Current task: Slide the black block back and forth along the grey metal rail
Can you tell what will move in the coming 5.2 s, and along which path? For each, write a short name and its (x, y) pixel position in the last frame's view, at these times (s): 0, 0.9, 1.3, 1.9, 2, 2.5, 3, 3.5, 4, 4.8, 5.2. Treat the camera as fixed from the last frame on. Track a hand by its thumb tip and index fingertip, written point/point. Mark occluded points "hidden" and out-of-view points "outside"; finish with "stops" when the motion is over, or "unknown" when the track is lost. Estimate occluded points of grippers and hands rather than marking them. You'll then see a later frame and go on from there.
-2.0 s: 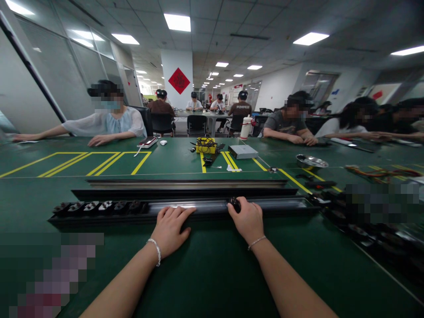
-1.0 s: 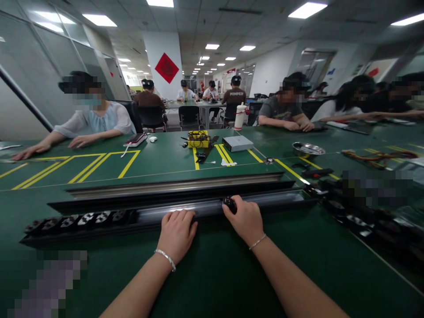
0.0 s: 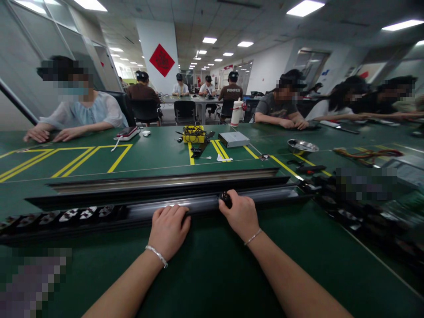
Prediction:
right hand: (222, 200)/(227, 200) (225, 200)/(229, 200) (225, 200)/(230, 199) (224, 200)/(230, 199) (225, 200)/(230, 199) (225, 199)/(231, 199) (226, 200)/(231, 199) (228, 199)/(233, 199) stops

